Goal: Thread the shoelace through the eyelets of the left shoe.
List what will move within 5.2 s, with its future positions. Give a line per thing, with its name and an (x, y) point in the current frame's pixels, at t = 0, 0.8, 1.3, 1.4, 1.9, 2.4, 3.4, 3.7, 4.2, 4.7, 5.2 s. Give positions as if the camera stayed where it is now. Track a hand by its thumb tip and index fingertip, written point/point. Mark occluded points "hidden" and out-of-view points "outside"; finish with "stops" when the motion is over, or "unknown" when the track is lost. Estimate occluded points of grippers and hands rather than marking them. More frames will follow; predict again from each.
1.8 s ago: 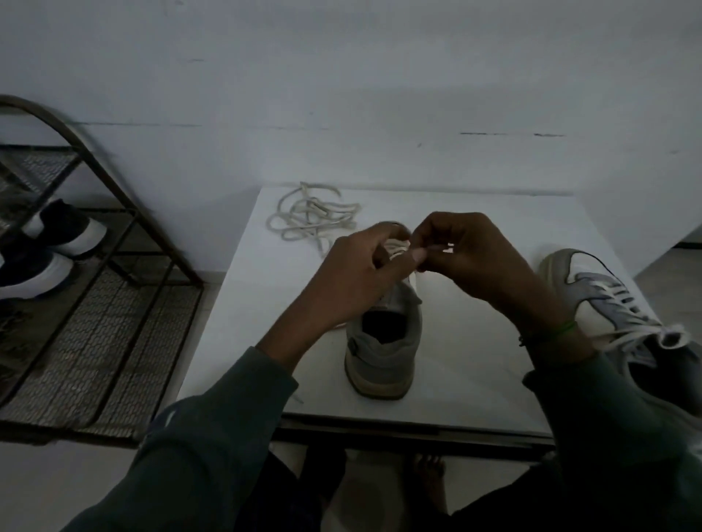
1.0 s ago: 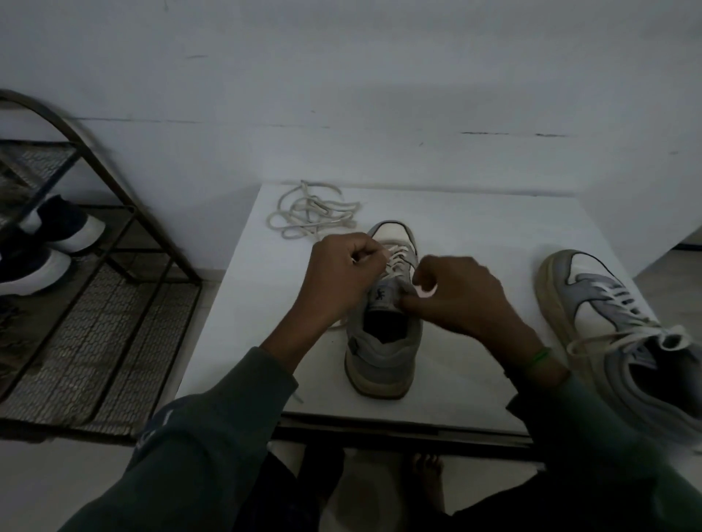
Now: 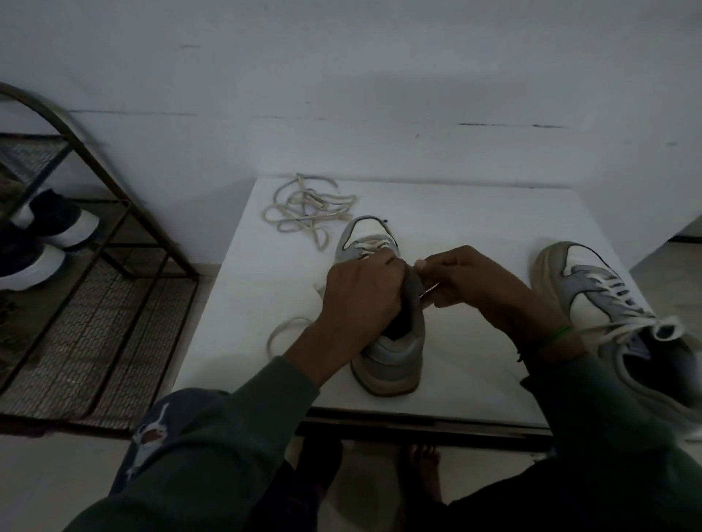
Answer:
grey and white left sneaker: (389, 320) (389, 309) (384, 306) (384, 306) (387, 306) (386, 306) stops
white shoelace of the left sneaker: (377, 246) (393, 265) (383, 261) (382, 261) (380, 260) (374, 252) (382, 254) (379, 264) stops
left hand: (397, 280)/(389, 287) (373, 270)/(371, 254) (374, 276)/(363, 274) (366, 277)/(359, 285) (358, 255)/(336, 304) (381, 218)/(388, 252) (341, 231)/(330, 222) (304, 248)/(284, 243) (368, 251)/(335, 286) (358, 271)/(353, 287) (344, 276)/(339, 288)
right hand: (414, 268)/(409, 287) (422, 262)/(422, 271) (418, 268)/(408, 259) (413, 273)/(408, 269) (418, 238)/(427, 286) (378, 258)/(365, 256) (501, 187)/(477, 211) (479, 217)/(485, 228) (460, 224)/(462, 230) (395, 253)/(391, 262) (396, 253)/(393, 259)

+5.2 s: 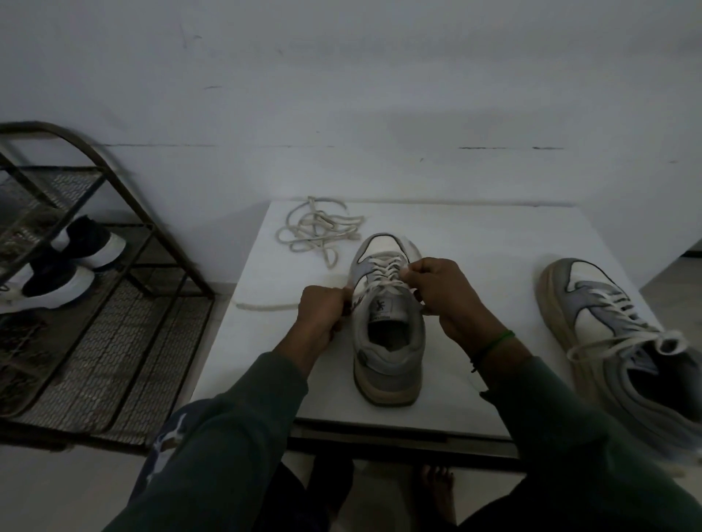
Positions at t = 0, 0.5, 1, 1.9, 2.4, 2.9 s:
left hand: (352, 293)/(348, 305) (357, 258)/(358, 271) (363, 252)/(371, 271) (391, 257)/(392, 284) (387, 276)/(376, 267) (392, 264)/(395, 277)
right hand: (400, 271)/(398, 276) (436, 251)/(420, 267) (408, 280)/(415, 286) (388, 277)/(396, 249) (395, 274)/(391, 281) (398, 254)/(405, 286)

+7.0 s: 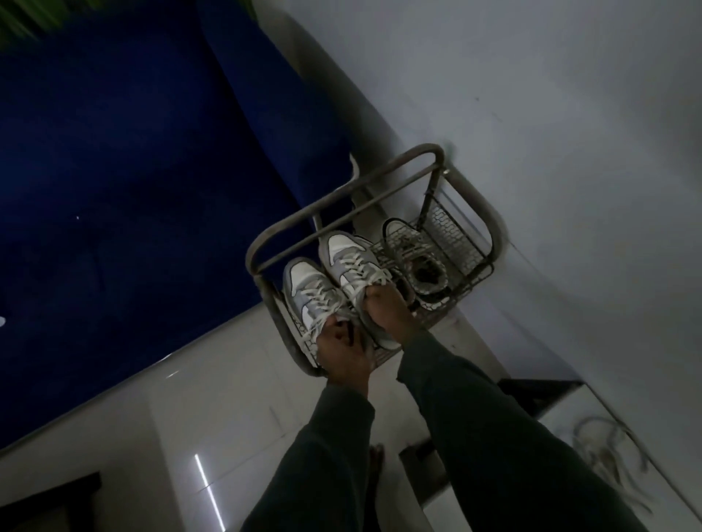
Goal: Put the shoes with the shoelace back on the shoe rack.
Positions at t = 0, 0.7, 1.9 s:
grey and white left sneaker: (314, 306) (289, 301) (289, 301)
grey and white right sneaker: (359, 282) (344, 276) (344, 276)
loose bundle of off-white laces: (609, 457) (609, 457) (470, 242)
left hand: (356, 326)/(355, 316) (565, 469)/(594, 405) (447, 198)/(461, 225)
right hand: (370, 297)/(367, 300) (617, 526)/(662, 473) (477, 222)/(479, 221)

